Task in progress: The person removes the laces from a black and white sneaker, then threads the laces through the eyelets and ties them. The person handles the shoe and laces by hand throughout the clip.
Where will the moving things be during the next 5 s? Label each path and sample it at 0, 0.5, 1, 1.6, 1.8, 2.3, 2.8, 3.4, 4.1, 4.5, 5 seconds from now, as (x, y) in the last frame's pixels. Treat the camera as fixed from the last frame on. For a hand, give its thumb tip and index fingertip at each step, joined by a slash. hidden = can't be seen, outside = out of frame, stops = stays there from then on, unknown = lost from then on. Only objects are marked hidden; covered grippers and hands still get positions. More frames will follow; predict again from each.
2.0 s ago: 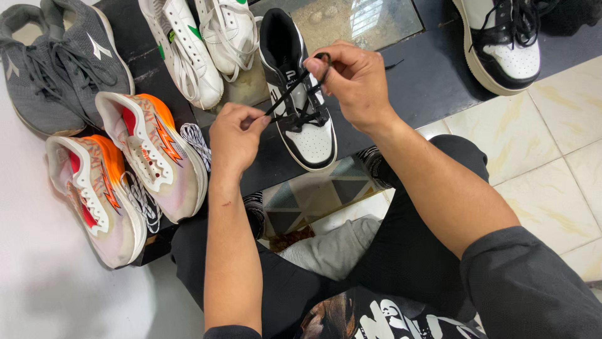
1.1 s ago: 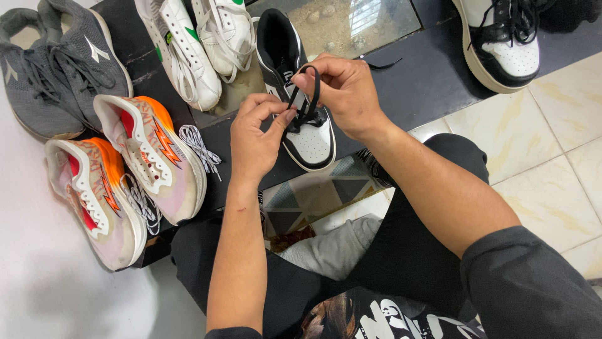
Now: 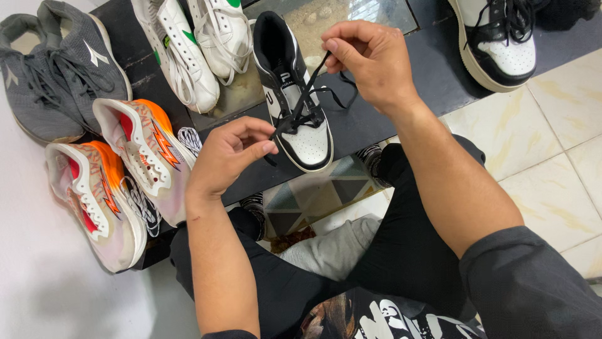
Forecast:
black shoelace: (303, 97) (303, 111) (317, 114) (316, 115) (316, 114) (315, 113) (313, 111) (298, 113) stops
left hand: (270, 146)/(272, 132) (300, 150)/(307, 146) (307, 117)/(307, 110) (308, 114)/(307, 105) (300, 110)/(302, 96) (303, 111)/(301, 101) (297, 105)/(295, 104) (285, 101)/(281, 99) (288, 107)/(282, 103) stops
right hand: (330, 41)/(323, 38) (320, 78)/(320, 70) (324, 98)/(320, 91) (327, 102)/(317, 95) (324, 103)/(318, 96) (323, 104)/(316, 95) (328, 92)/(314, 77) (301, 101)/(303, 96) (303, 93)/(305, 90) (314, 81)/(308, 76) (299, 111)/(297, 103)

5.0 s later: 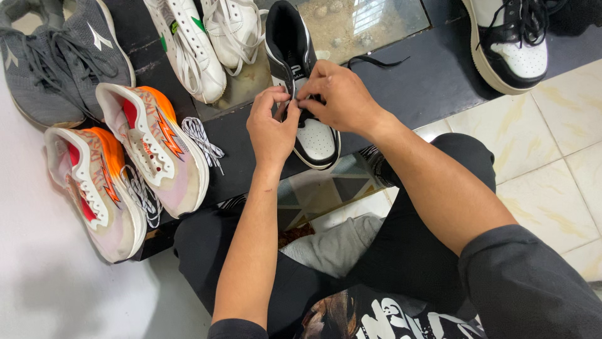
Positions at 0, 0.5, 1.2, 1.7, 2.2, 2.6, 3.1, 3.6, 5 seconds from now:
left hand: (294, 102)/(288, 96) (294, 104)/(286, 83) (279, 88)/(277, 90) (240, 84)/(242, 85) (280, 111)/(278, 108) (285, 138)/(283, 141) (267, 114)/(269, 116) (272, 88)/(277, 75) (194, 92)/(166, 79)
right hand: (303, 106)/(301, 98) (302, 91)/(303, 88) (309, 88)/(300, 81) (313, 85)/(306, 81) (333, 161)/(324, 143) (341, 155)/(336, 148) (333, 151)/(329, 146) (327, 95)/(329, 83) (316, 82)/(325, 57)

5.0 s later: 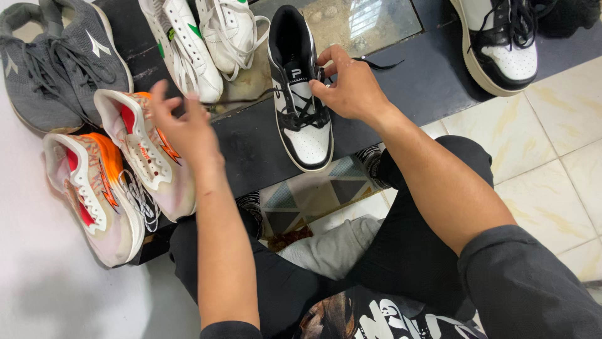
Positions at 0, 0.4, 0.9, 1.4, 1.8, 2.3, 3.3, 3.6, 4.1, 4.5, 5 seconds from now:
black shoelace: (301, 104) (301, 106) (291, 98) (301, 106) (301, 106) (302, 104) (299, 99) (293, 97) (273, 94) (262, 84) (301, 104)
left hand: (193, 97)/(165, 85) (279, 94)/(277, 92) (208, 91)/(213, 94) (255, 97)/(244, 83) (268, 96)/(271, 99) (263, 94)/(264, 96) (313, 102)/(306, 90) (267, 87)/(276, 75) (179, 87)/(193, 75) (144, 97)/(157, 85) (230, 91)/(221, 84)
right hand: (313, 86)/(322, 61) (303, 92)/(323, 60) (312, 89)/(325, 61) (315, 81)/(327, 60) (309, 93)/(321, 69) (320, 102)/(323, 83) (302, 94)/(294, 83) (305, 90)/(302, 73) (308, 97)/(309, 93) (312, 77)/(321, 79) (328, 59)/(337, 62)

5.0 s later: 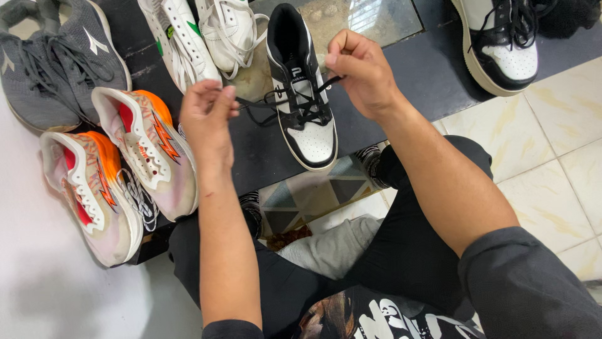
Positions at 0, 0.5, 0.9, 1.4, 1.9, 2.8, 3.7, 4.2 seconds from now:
left hand: (230, 90)/(220, 83) (285, 100)/(280, 100) (287, 106)/(286, 100) (283, 105)/(281, 101) (290, 101)/(288, 98) (291, 99)/(289, 94) stops
right hand: (329, 58)/(338, 61) (320, 58)/(327, 68) (311, 70)/(317, 76) (307, 76)/(313, 82) (303, 84)/(310, 85) (305, 96)/(301, 89) (305, 92)/(300, 87) (302, 90)/(303, 86)

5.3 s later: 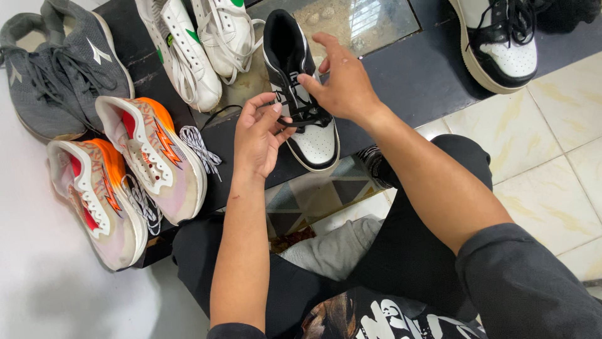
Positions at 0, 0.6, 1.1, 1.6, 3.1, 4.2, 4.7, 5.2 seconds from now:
black shoelace: (304, 117) (295, 115) (302, 106) (306, 95) (306, 109) (307, 90) (306, 88) (305, 95)
left hand: (278, 107)/(274, 97) (284, 117)/(276, 104) (286, 119)/(274, 105) (290, 110)/(284, 104) (296, 105)/(295, 106) (302, 109)/(282, 91) (273, 105)/(272, 102) (277, 108)/(275, 104)
right hand: (303, 81)/(317, 39) (298, 90)/(300, 77) (303, 59)/(311, 56) (335, 13)/(337, 22) (315, 101)/(316, 97) (334, 44)/(335, 41) (340, 38)/(340, 32) (313, 37)/(315, 30)

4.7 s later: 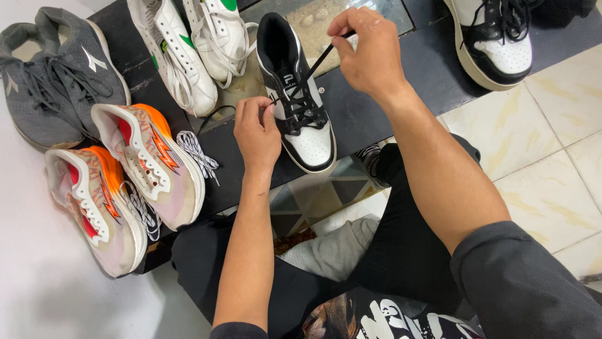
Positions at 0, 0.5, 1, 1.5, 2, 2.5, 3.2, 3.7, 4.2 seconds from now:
black shoelace: (302, 89) (301, 95) (301, 95) (282, 100) (275, 73) (303, 73) (306, 68) (289, 67) (270, 97)
left hand: (270, 106)/(269, 104) (274, 109)/(272, 105) (274, 106)/(271, 103) (268, 103)/(263, 96) (243, 101)/(234, 92) (286, 109)/(280, 96) (279, 93)/(272, 90) (243, 89)/(235, 95) (227, 89)/(217, 72)
right hand: (335, 38)/(335, 32) (308, 38)/(310, 30) (307, 22)/(310, 13) (281, 110)/(276, 95) (311, 34)/(309, 40) outside outside/(378, 10) (361, 8)/(361, 20) (292, 86)/(295, 61)

